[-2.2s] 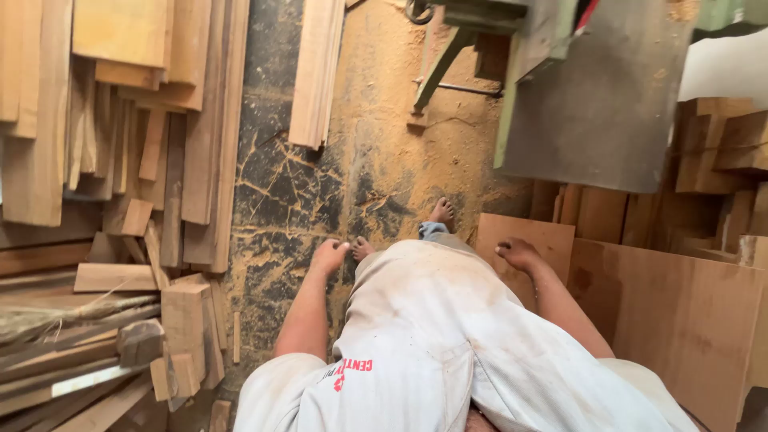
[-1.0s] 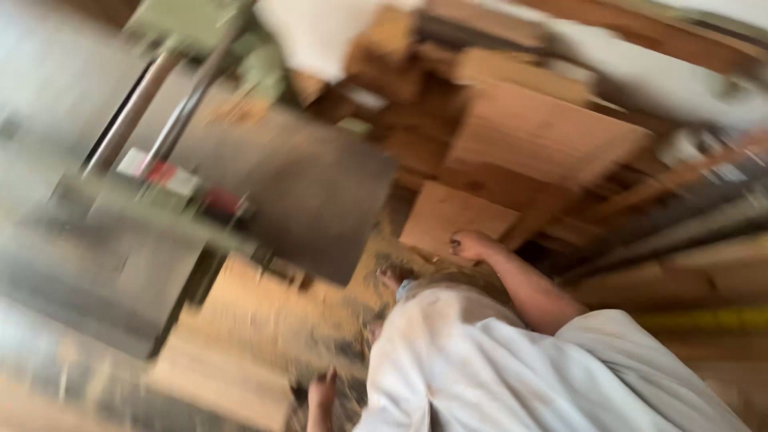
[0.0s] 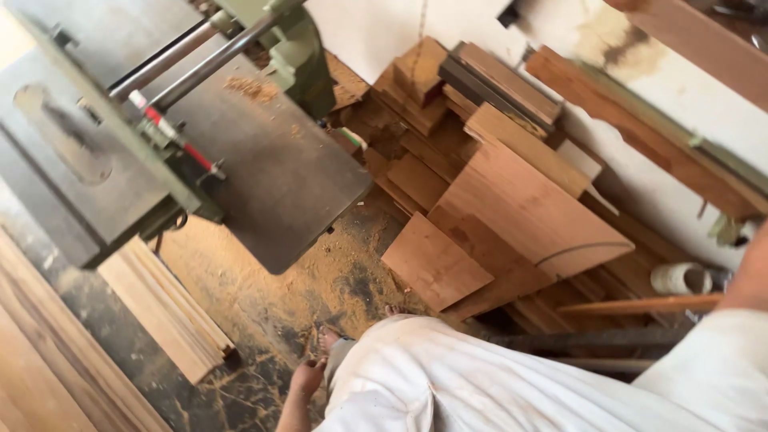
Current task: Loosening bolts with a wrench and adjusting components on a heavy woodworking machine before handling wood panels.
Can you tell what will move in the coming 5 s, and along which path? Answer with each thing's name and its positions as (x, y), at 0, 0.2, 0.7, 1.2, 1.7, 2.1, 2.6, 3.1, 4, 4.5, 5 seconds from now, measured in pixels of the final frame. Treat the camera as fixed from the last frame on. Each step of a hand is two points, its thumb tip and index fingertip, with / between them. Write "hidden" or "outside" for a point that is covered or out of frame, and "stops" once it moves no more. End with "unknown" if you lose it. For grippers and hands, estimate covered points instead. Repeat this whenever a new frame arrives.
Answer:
double open-end wrench: hidden hidden hidden (235, 390) outside outside (249, 416) (254, 420) (267, 423) (260, 422) (258, 418)
L-shaped socket wrench: hidden hidden hidden (247, 379) outside outside (238, 407) (245, 411) (259, 416) (253, 411) (251, 406)
left hand: (327, 353)/(318, 358) (344, 335)/(335, 339) (341, 322)/(336, 315) (230, 371)/(258, 352) (214, 422)/(229, 416) (276, 426)/(293, 424) (258, 396)/(271, 396) (265, 403)/(273, 406) (277, 404)/(288, 408) (273, 405)/(282, 410) (272, 406)/(279, 412)
right hand: (561, 42)/(550, 46) (482, 35)/(472, 44) (361, 187)/(356, 198) (293, 375)/(272, 366) (264, 181)/(256, 154) (221, 108)/(236, 81) (308, 135)/(337, 109) (363, 102)/(382, 84) (253, 140)/(281, 108) (360, 144)/(372, 129) (380, 167)/(381, 160)

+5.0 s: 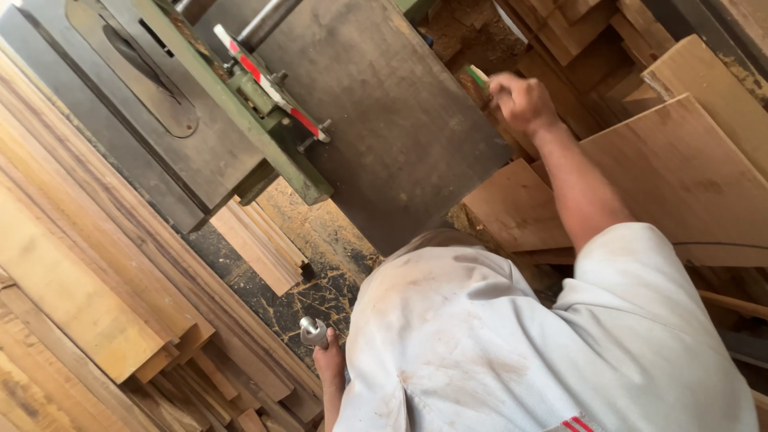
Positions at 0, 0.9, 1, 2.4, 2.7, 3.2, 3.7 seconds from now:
double open-end wrench: (317, 337) (324, 334) (325, 332) (368, 360) (365, 360) (321, 338) (203, 278)
L-shaped socket wrench: (311, 326) (320, 323) (320, 323) (358, 352) (342, 343) (305, 306) (228, 250)
left hand: (331, 329)/(336, 334) (339, 328)/(343, 334) (339, 327)/(343, 332) (378, 346)/(381, 353) (361, 335)/(358, 339) (325, 295)/(328, 295) (194, 246)/(211, 242)
right hand: (486, 92)/(485, 82) (498, 91)/(494, 79) (492, 94)/(491, 84) (386, 192)/(368, 168) (400, 226)/(381, 197) (361, 312)/(340, 288) (292, 255)/(290, 256)

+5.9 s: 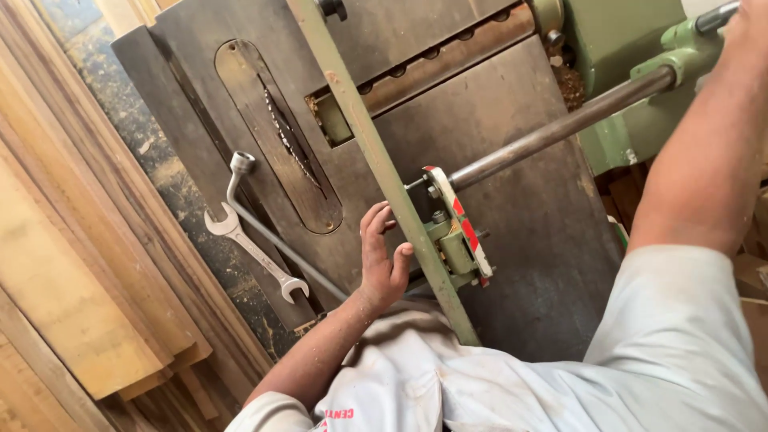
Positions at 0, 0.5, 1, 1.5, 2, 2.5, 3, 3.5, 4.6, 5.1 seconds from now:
double open-end wrench: (257, 253) (257, 253) (257, 253) (257, 253) (257, 253) (257, 253) (257, 253) (257, 253) (257, 253) (174, 285)
L-shaped socket wrench: (274, 240) (274, 240) (274, 240) (274, 240) (274, 240) (274, 240) (274, 240) (274, 240) (274, 240) (241, 230)
green sliding fence with steel rod: (378, 162) (339, 165) (353, 146) (449, 120) (533, 116) (545, 111) (541, 105) (533, 107) (524, 85) (524, 85)
lock lever with black knob: hidden (560, 55) (560, 55) (560, 55) (560, 55) (560, 55) (560, 55) outside hidden hidden
left hand: (411, 245)/(387, 208) (378, 237)/(356, 181) (403, 213)/(377, 162) (483, 167)/(446, 123) (563, 118)/(505, 78) (606, 184)/(542, 112) (591, 132)/(508, 86) (598, 224)/(527, 157) (399, 252)/(400, 231) (224, 237)/(204, 231)
right hand: outside/(745, 1) (670, 75)/(703, 52) (678, 59)/(704, 43) (649, 83)/(671, 61) (654, 83)/(672, 67) (646, 70)/(671, 37) (642, 65)/(670, 33) (640, 2)/(653, 7) unknown

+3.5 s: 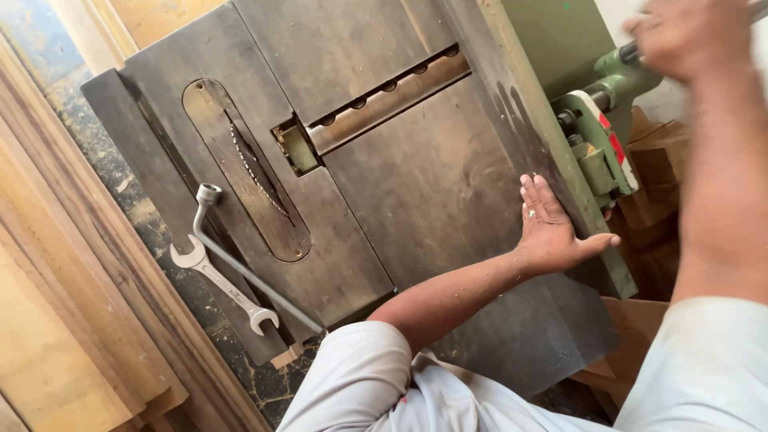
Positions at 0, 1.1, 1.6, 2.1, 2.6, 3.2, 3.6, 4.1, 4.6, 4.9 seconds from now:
double open-end wrench: (224, 284) (224, 284) (225, 308) (209, 311) stops
L-shaped socket wrench: (245, 271) (245, 271) (241, 274) (396, 269) (412, 239) (412, 239) (412, 239) (436, 227) (428, 198) (345, 187)
green sliding fence with steel rod: (540, 132) (524, 112) stops
oval slotted throat plate: (246, 169) (246, 169) (246, 169) (246, 169) (246, 169) (229, 202) (332, 281) (361, 304) stops
lock lever with black knob: (666, 30) hidden hidden hidden hidden hidden hidden (611, 51) stops
left hand: (612, 244)/(534, 181) (415, 285)/(414, 263) (229, 278)/(208, 273) (291, 268)/(300, 267) (317, 261)/(328, 259) (300, 297)/(316, 294) (209, 316)/(217, 314) (325, 273)/(326, 265) (416, 229)/(411, 218) (289, 194)/(275, 178)

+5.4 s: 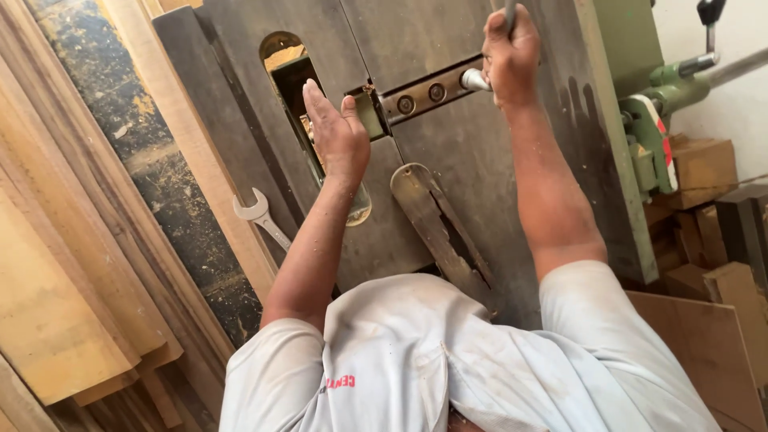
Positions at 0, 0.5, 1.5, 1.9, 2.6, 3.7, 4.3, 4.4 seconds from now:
double open-end wrench: (278, 236) (278, 236) (281, 212) (372, 194) (303, 85) (280, 93) (274, 125) (278, 139)
L-shaped socket wrench: (502, 42) (488, 30) outside stops
circular saw blade: (326, 134) (329, 123) (293, 153) stops
left hand: (348, 98)/(308, 81) (353, 98)/(314, 77) (283, 198)/(278, 195) (373, 222)/(363, 191) (295, 177)/(290, 170) (255, 11)/(273, 20) (284, 124)/(296, 121) (273, 148)/(272, 131)
right hand: (498, 18)/(494, 35) outside/(469, 8) (362, 207)/(357, 188) (417, 76)/(397, 94) (272, 30)/(283, 39) (262, 23)/(246, 32) (289, 128)/(278, 122) (293, 141)/(289, 131)

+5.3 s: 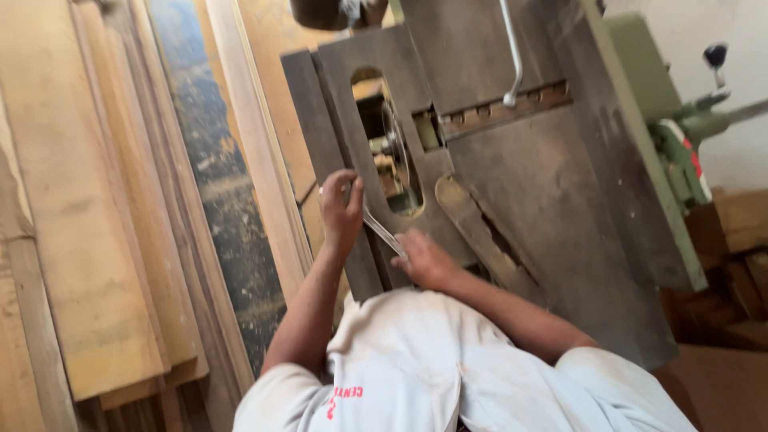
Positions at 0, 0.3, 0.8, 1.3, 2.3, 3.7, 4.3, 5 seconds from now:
double open-end wrench: (376, 226) (390, 240) stops
oval slotted throat plate: (486, 236) (497, 229) (565, 264) stops
circular saw blade: (397, 144) (397, 144) (397, 144) (431, 162) (426, 154) (427, 153) (417, 145) (404, 133)
left hand: (357, 179)/(352, 173) (397, 165)/(397, 157) (402, 154)/(403, 149) (409, 161)/(411, 161) (408, 159)/(408, 159) (409, 160)/(408, 158) (405, 153)/(405, 152) (401, 150)/(403, 143)
right hand: (398, 255)/(402, 231) (474, 238)/(500, 204) (432, 215)/(436, 198) (406, 180)/(406, 186) (419, 178)/(411, 176) (422, 180)/(419, 183) (413, 175)/(410, 179) (397, 177)/(399, 164)

